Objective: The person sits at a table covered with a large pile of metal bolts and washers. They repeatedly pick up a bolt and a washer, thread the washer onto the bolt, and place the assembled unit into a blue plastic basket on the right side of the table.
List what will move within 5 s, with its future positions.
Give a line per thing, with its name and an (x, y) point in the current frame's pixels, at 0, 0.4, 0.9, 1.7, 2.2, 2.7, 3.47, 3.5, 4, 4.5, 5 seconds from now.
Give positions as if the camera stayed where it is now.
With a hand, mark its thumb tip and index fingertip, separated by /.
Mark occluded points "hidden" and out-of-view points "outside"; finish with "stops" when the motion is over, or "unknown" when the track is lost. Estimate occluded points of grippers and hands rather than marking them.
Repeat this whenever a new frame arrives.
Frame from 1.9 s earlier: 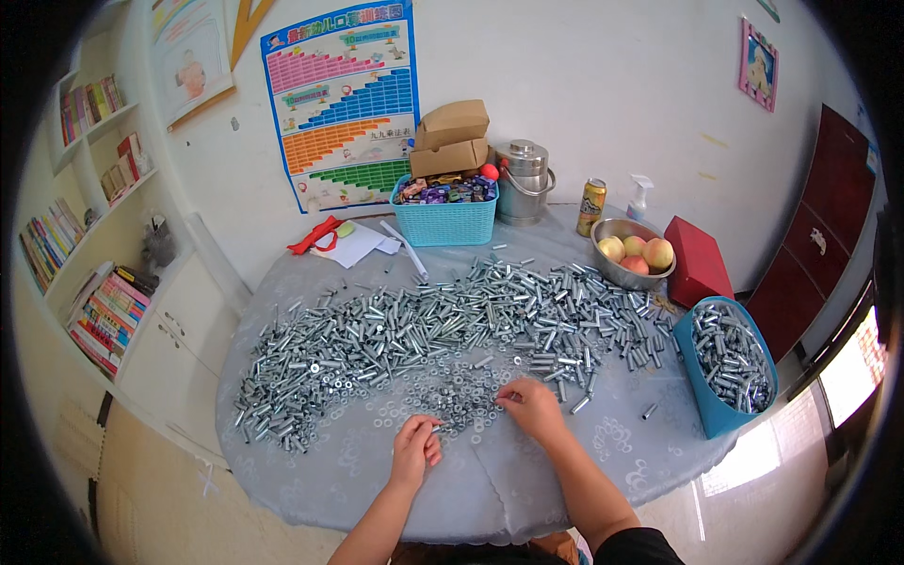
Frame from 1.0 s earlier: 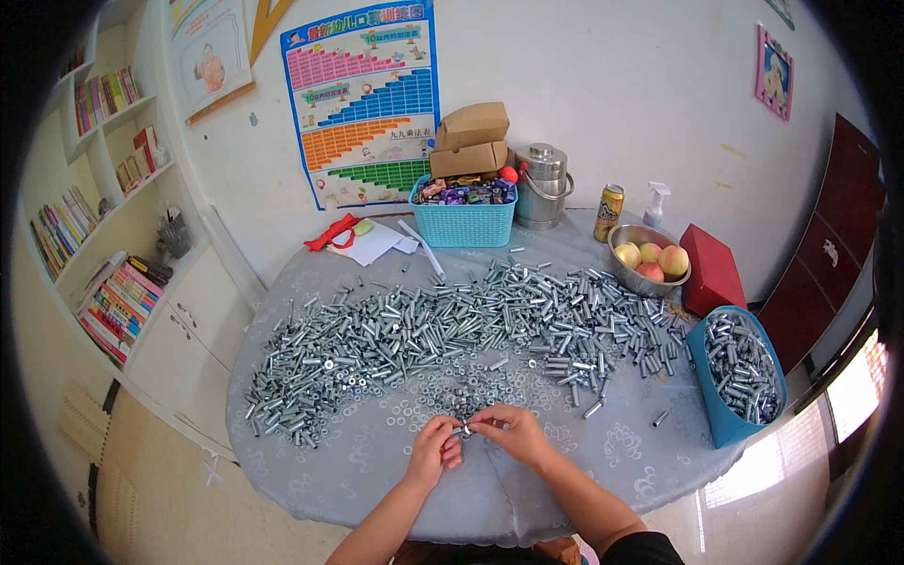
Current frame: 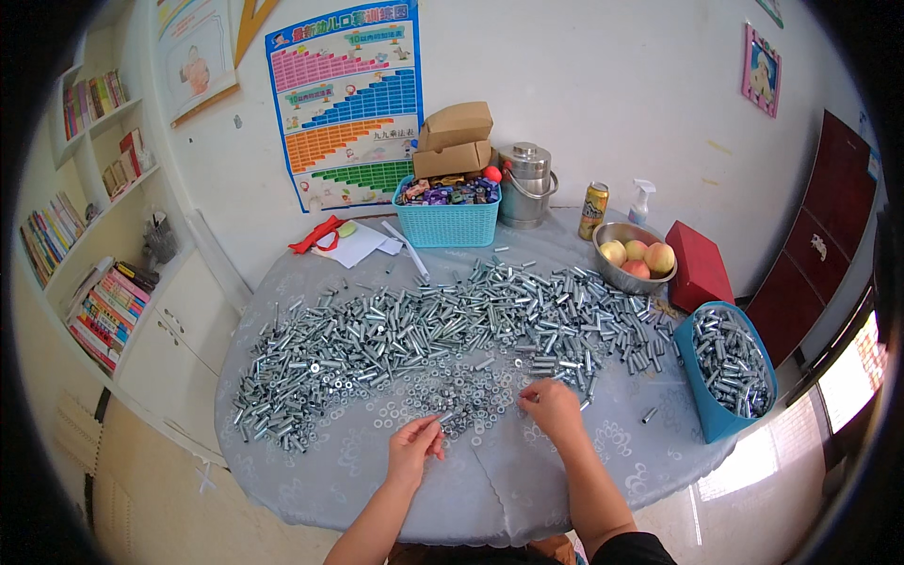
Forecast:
silver metal bolt: (444, 418) (451, 421) (456, 423) (453, 422) (459, 428) (436, 413) (454, 423) (454, 423) (449, 422) (450, 419) (459, 418)
left hand: (434, 425)/(440, 418) (439, 428)/(445, 421) (442, 429)/(450, 425) (440, 429)/(448, 424) (447, 433)/(455, 428) (428, 421)/(435, 418) (438, 427)/(447, 429) (438, 427)/(447, 430) (436, 425)/(447, 429) (435, 423)/(444, 427) (444, 429)/(450, 420)
right hand: (522, 402)/(527, 396) (497, 407)/(499, 398) (474, 424)/(471, 414) (491, 416)/(494, 404) (475, 420)/(478, 421) (467, 456)/(462, 441) (473, 423)/(470, 412) (473, 424)/(470, 413) (479, 413)/(474, 419) (480, 410)/(470, 418) (471, 420)/(468, 408)

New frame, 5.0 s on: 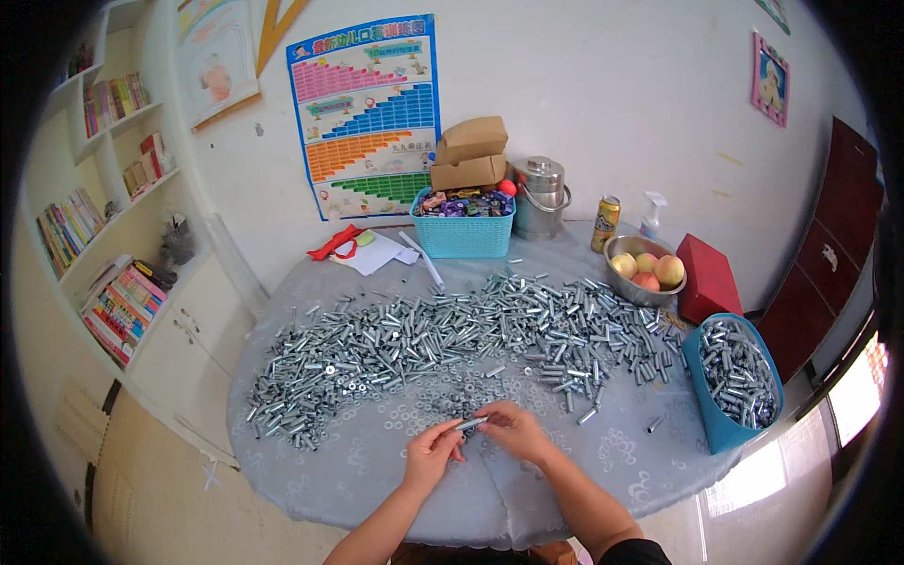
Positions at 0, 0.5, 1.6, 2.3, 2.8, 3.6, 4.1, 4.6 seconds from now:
silver metal bolt: hidden hidden hidden (398, 375) (470, 414) (471, 418) (470, 427) (457, 420)
left hand: (456, 432)/(462, 424) (432, 419)/(433, 410) (391, 383)/(391, 380) (404, 388)/(397, 373) (472, 426)/(468, 406) (448, 416)/(451, 417) (461, 424)/(466, 426) (445, 416)/(449, 415)
right hand: (483, 425)/(480, 413) (546, 380)/(561, 358) (520, 394)/(516, 384) (507, 402)/(504, 393) (482, 422)/(479, 402) (484, 423)/(487, 410) (479, 433)/(477, 419) (496, 436)/(498, 429)

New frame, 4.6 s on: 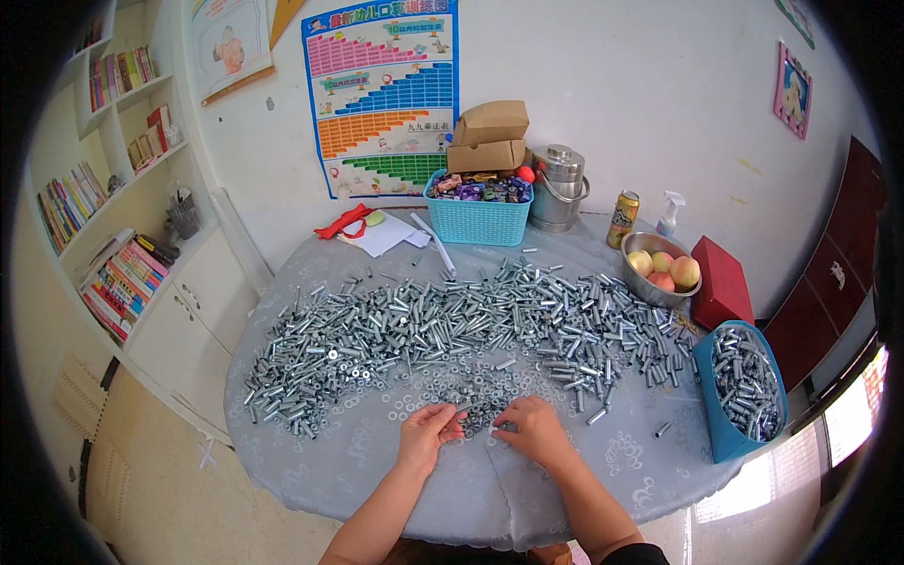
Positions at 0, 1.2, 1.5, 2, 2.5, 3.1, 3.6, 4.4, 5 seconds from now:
silver metal bolt: (460, 414) (466, 421) (464, 421) (464, 421) (463, 421) (470, 422) (467, 421) (475, 418) (478, 423)
right hand: (500, 432)/(502, 424) (486, 425)/(488, 410) (495, 425)/(496, 417) (499, 424)/(503, 421) (498, 428)/(503, 424) (493, 417)/(495, 410) (491, 425)/(494, 417) (491, 423)/(497, 415) (494, 417)/(496, 427)

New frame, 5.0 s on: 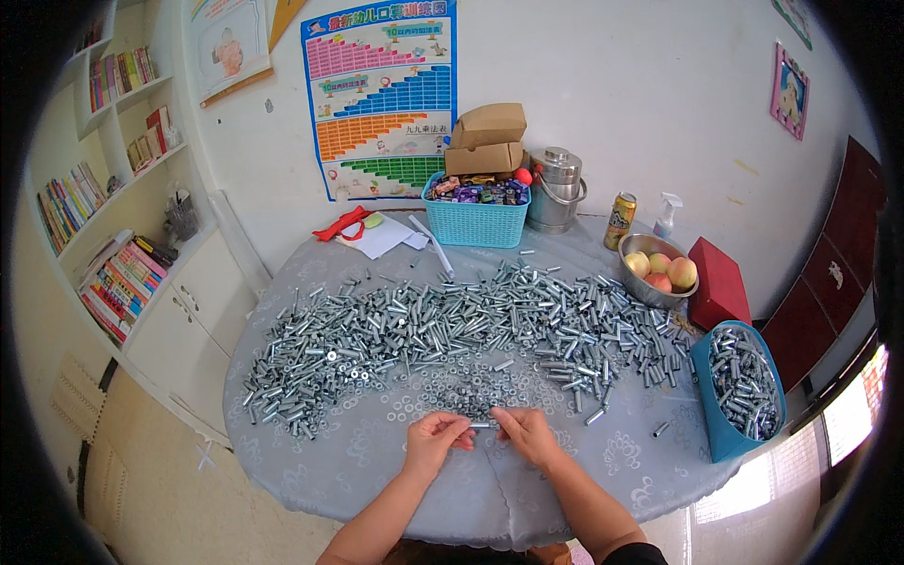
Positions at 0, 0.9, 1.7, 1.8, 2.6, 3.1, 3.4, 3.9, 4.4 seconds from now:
silver metal bolt: hidden hidden hidden hidden hidden (305, 415) (320, 413) (376, 405) (429, 402)
left hand: (462, 420)/(465, 421) (451, 411)/(452, 414) (465, 418)/(468, 412) (459, 413)/(463, 407) (313, 416)/(301, 407) (313, 416)/(305, 412) (330, 414)/(322, 408) (380, 408)/(378, 404) (435, 410)/(431, 400)
right hand: (493, 417)/(495, 428) (500, 409)/(488, 416) (503, 406)/(499, 400) (530, 386)/(528, 381) (529, 386)/(525, 377) (520, 391)/(517, 379) (497, 385)/(493, 372) (443, 364)/(444, 359) (474, 395)/(470, 386)

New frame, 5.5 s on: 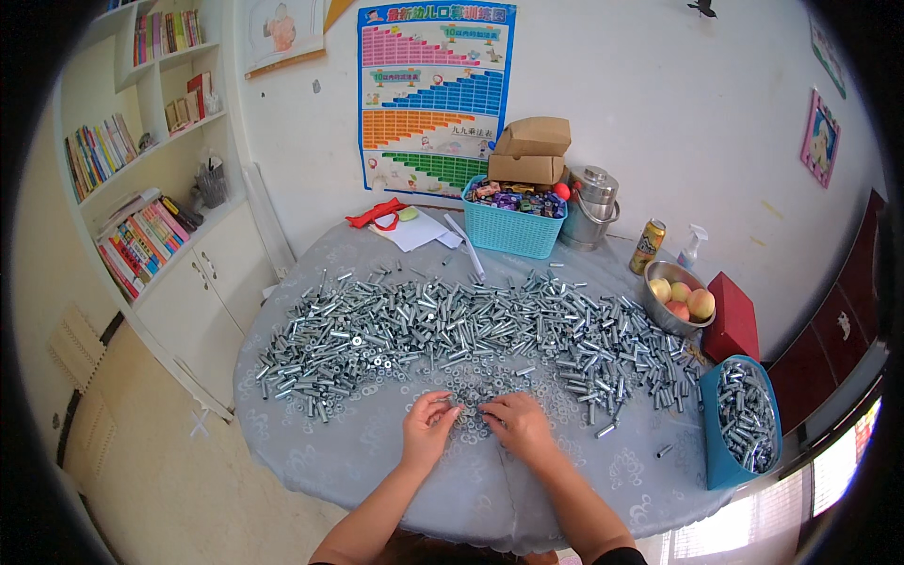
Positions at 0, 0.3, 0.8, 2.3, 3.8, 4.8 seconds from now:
silver metal bolt: (452, 403) (447, 402) (454, 410) (465, 413) (463, 415) (473, 422)
left hand: (457, 411)/(450, 395) (451, 409)/(444, 395) (446, 408)/(442, 402) (447, 414)/(449, 410) (447, 415)/(450, 414) (455, 417)/(457, 418)
right hand: (492, 417)/(489, 409) (488, 414)/(488, 406) (477, 420)/(476, 409) (481, 419)/(482, 406) (486, 422)/(484, 409) (489, 419)/(487, 429)

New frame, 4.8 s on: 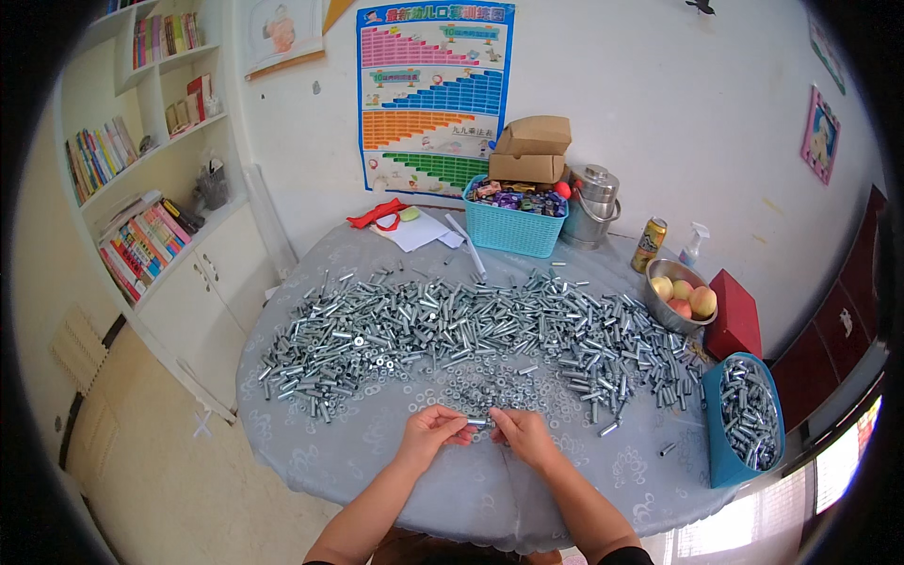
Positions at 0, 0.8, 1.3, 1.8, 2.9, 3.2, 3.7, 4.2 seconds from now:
silver metal bolt: hidden hidden hidden hidden (455, 381) (464, 392) (470, 401) (477, 408)
left hand: (459, 417)/(460, 417) (450, 410)/(450, 408) (467, 419)/(469, 410) (439, 371)/(435, 368) (455, 394)/(455, 389) (465, 403)/(463, 396) (470, 406)/(472, 398) (476, 412)/(479, 408)
right hand: (492, 418)/(491, 428) (496, 412)/(483, 414) (492, 411)/(489, 400) (571, 370)/(578, 353) (535, 384)/(538, 375) (523, 393)/(529, 376) (512, 406)/(518, 373) (508, 414)/(497, 388)

